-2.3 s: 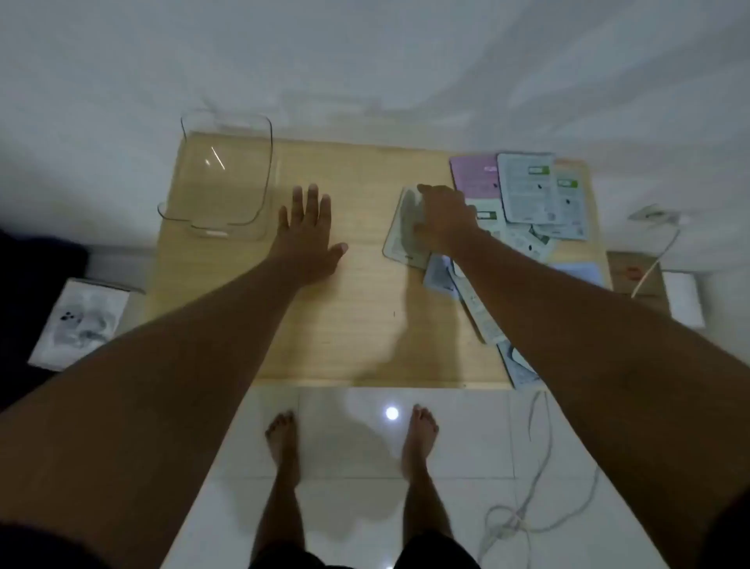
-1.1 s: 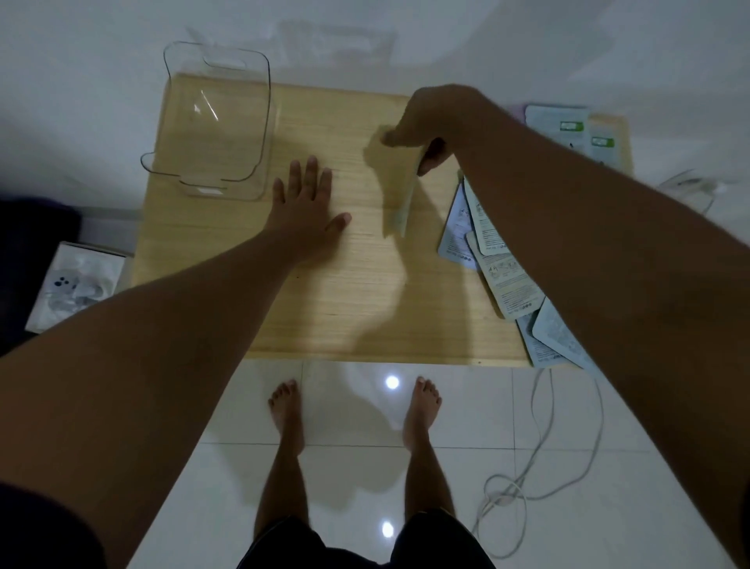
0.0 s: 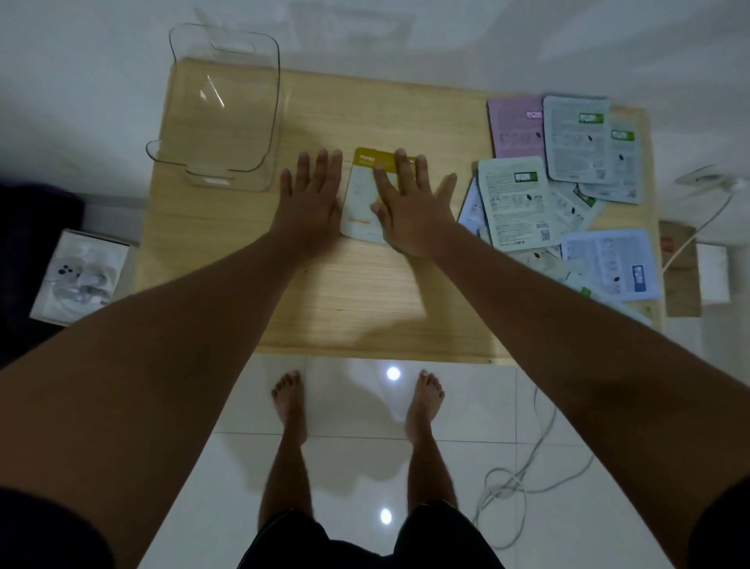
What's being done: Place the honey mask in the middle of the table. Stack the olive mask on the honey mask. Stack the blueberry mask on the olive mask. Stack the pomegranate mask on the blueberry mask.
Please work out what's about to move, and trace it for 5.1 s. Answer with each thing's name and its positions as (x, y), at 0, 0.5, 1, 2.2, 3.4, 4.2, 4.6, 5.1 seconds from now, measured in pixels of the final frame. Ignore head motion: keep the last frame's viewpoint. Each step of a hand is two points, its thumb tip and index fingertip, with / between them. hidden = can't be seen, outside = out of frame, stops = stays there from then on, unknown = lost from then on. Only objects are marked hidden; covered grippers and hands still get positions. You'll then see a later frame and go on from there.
yellow honey mask packet: (375, 196) (391, 197) (391, 197) (391, 197) hidden hidden hidden hidden
green olive mask packet: (517, 203) (520, 182) (491, 143) (374, 150) (374, 150) (374, 150) (374, 150) hidden
blue blueberry mask packet: (472, 211) (472, 211) (472, 211) (476, 209) (377, 202) (392, 199) stops
pink pomegranate mask packet: (516, 127) (516, 127) (516, 127) (516, 127) (516, 127) (506, 133) (493, 116) (401, 175)
left hand: (338, 204)/(336, 159) (359, 223)/(353, 176) (362, 222)/(353, 175) (366, 221)/(352, 171) (360, 213)/(352, 168) (366, 208)/(357, 174) (365, 211)/(358, 175) (352, 191)/(344, 156)
right hand: (376, 206)/(380, 170) (457, 196)/(506, 169) (495, 148)/(487, 149) (447, 198)/(493, 173) (400, 206)/(402, 162) (466, 161)/(492, 156) (494, 138)/(484, 150) (440, 178)/(430, 172)

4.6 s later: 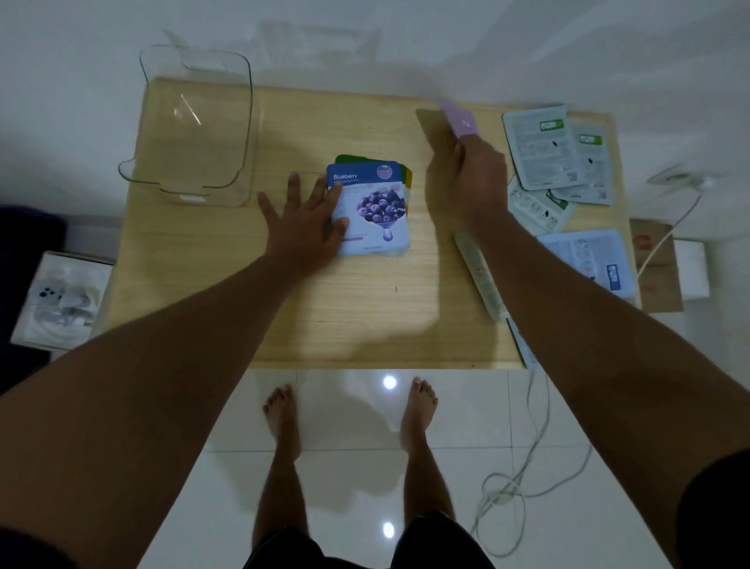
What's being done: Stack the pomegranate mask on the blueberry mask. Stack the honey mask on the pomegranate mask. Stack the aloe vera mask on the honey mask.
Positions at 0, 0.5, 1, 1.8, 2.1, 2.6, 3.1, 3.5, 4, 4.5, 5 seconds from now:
pink pomegranate mask packet: (462, 124) (374, 183) (361, 202) (363, 161) (363, 161) (363, 161) (363, 161) (363, 161) (363, 161) (363, 161) hidden
yellow honey mask packet: (480, 276) (480, 276) (480, 276) (483, 246) (456, 221) (358, 224) (359, 220) (385, 221) (385, 221) (385, 221) hidden
green aloe vera mask packet: (543, 148) (543, 148) (543, 148) (543, 148) (543, 148) (543, 148) (543, 148) (547, 142) (523, 134) (409, 182) (421, 204)
left hand: (343, 221)/(334, 186) (328, 202)/(319, 168) (343, 219)/(334, 183) (344, 222)/(335, 185) (345, 221)/(335, 184) (335, 217)/(325, 172) (343, 220)/(331, 183) (350, 217)/(337, 179) (351, 215)/(339, 179) (341, 204)/(329, 171) (350, 216)/(338, 179)
right hand: (464, 146)/(456, 158) (413, 186)/(403, 181) (378, 220)/(384, 194) (477, 214)/(467, 229) (504, 138)/(490, 134) (388, 176)/(395, 144) (370, 208)/(376, 178) (496, 169)/(523, 159) (521, 158)/(522, 160) (433, 181)/(428, 186) (433, 206)/(439, 192)

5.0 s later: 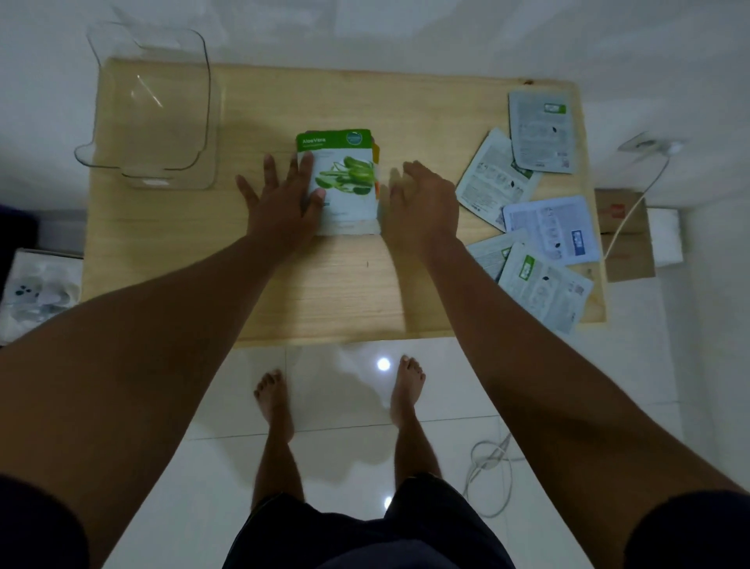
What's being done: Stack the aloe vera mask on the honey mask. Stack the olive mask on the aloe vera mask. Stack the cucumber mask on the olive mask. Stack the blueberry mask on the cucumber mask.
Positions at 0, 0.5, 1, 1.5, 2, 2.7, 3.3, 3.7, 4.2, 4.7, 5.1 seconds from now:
green olive mask packet: (497, 180) (503, 171) (459, 126) (332, 166) (333, 170) (333, 170) (333, 170) hidden hidden hidden hidden
green cucumber mask packet: (541, 131) (541, 131) (541, 131) (541, 131) (541, 131) (514, 123) (368, 117) (328, 162) (328, 162) (336, 165) (336, 165)
blue blueberry mask packet: (553, 229) (553, 229) (553, 229) (553, 229) (553, 229) (553, 229) (553, 229) (553, 229) (553, 229) (561, 225) (518, 199)
left hand: (319, 193)/(306, 156) (324, 191)/(308, 155) (321, 188)/(308, 156) (323, 191)/(300, 151) (327, 193)/(305, 152) (329, 193)/(308, 152) (313, 179)/(306, 154) (311, 183)/(292, 145) (315, 186)/(298, 149) stops
right hand: (400, 179)/(406, 166) (463, 185)/(489, 179) (462, 151)/(457, 159) (366, 182)/(375, 148) (378, 174)/(388, 139) (490, 143)/(496, 145) (419, 138)/(415, 145) (359, 195)/(370, 151) (350, 197)/(356, 163) (474, 213)/(516, 204) (470, 210)/(483, 211)

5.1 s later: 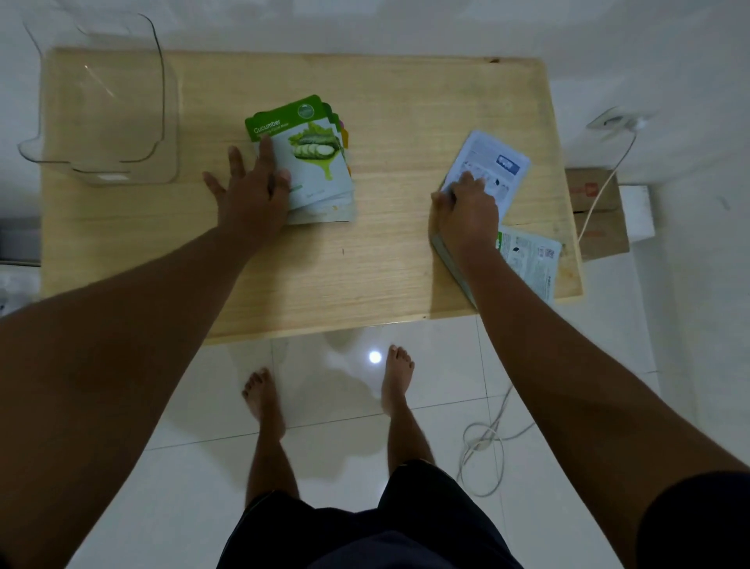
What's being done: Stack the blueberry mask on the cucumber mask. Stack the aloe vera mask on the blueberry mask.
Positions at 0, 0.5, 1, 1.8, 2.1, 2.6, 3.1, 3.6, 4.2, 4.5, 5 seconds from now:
blue blueberry mask packet: (485, 177) (380, 95) (264, 125) (242, 104) stops
green aloe vera mask packet: (527, 262) (527, 262) (527, 262) (527, 262) (518, 254) (497, 224) (373, 108) (279, 136) (288, 147) (285, 153) (283, 157)
left hand: (281, 174)/(262, 139) (282, 171)/(264, 136) (291, 172)/(253, 129) (291, 182)/(262, 137) (292, 182)/(262, 138) (292, 183)/(262, 139) (284, 173)/(264, 141) (296, 184)/(257, 141) (271, 179)/(243, 133) (280, 182)/(252, 128) (287, 178)/(265, 140)
right hand: (441, 192)/(454, 193) (436, 105)/(431, 120) (321, 173)/(324, 126) (421, 208)/(440, 179) (442, 244)/(456, 218) (455, 219)/(459, 205) (432, 122)/(430, 114) (351, 155)/(360, 127) (307, 96)/(272, 81) (301, 166)/(300, 110) (311, 169)/(304, 114)

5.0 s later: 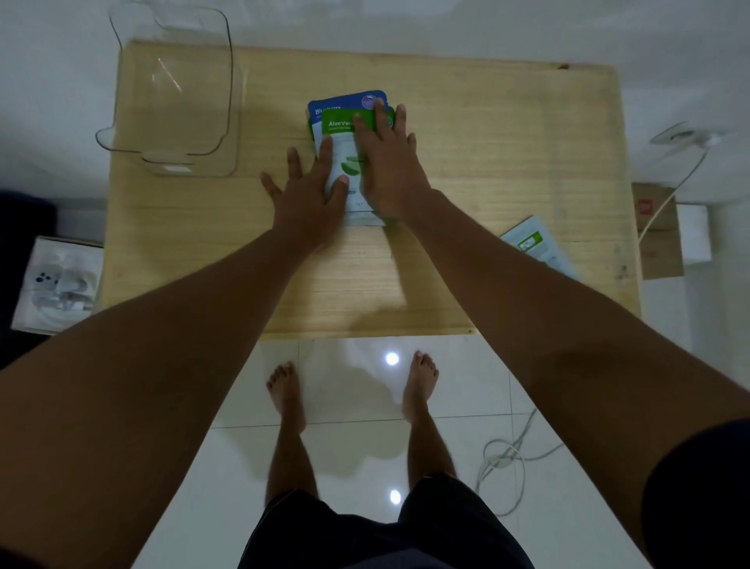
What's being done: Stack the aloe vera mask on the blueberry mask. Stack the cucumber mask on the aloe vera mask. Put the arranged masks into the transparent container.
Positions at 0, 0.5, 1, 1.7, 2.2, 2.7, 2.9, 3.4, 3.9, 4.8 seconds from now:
green aloe vera mask packet: (353, 160) (368, 160) (368, 160) (368, 160) (368, 160) hidden hidden hidden hidden hidden
green cucumber mask packet: (539, 249) (545, 274) (502, 235) (506, 162) (406, 124) (357, 145) (355, 147) hidden hidden hidden
stack of face mask packets: hidden hidden hidden hidden hidden hidden hidden (359, 158) (364, 156) (357, 139)
left hand: (342, 179)/(324, 138) (342, 181)/(326, 141) (341, 180)/(325, 141) (343, 182)/(326, 141) (337, 174)/(325, 141) (334, 175)/(311, 143) (335, 176)/(312, 144) (310, 150)/(310, 174) (336, 148)/(329, 153) (339, 136)/(326, 141)
right hand: (367, 170)/(365, 115) (464, 242)/(509, 223) (449, 269)/(475, 212) (508, 160)/(499, 156) (443, 79)/(438, 105) (360, 167)/(360, 124) (360, 167)/(361, 123) (388, 142)/(420, 147) (364, 150)/(395, 150) (355, 131)/(382, 142)

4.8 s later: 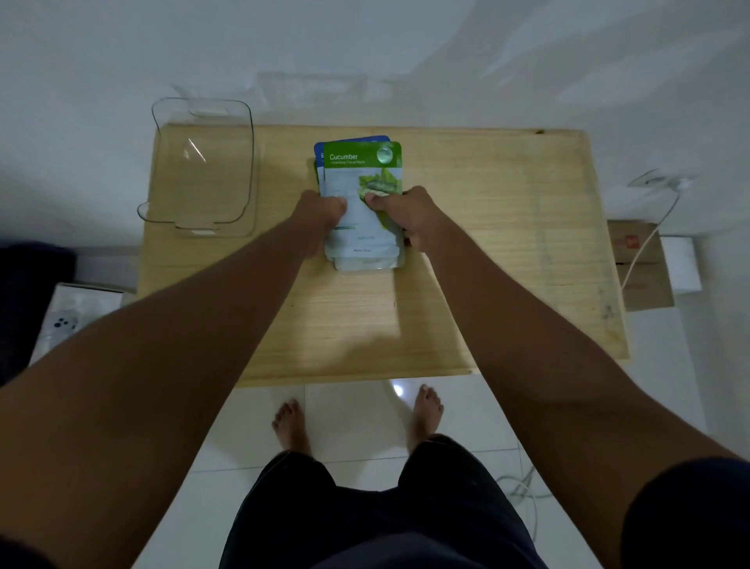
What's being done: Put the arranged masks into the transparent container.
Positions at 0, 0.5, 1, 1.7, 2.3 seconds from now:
stack of face mask packets: (361, 202) (368, 189) (251, 93) (189, 102) (196, 107)
left hand: (345, 200)/(333, 202) (351, 183)/(340, 184) (229, 100)/(222, 97) (172, 114)/(152, 79) (181, 115)/(155, 85)
right hand: (359, 197)/(382, 202) (375, 191)/(369, 193) (269, 99)/(276, 90) (213, 116)/(224, 94) (216, 124)/(234, 110)

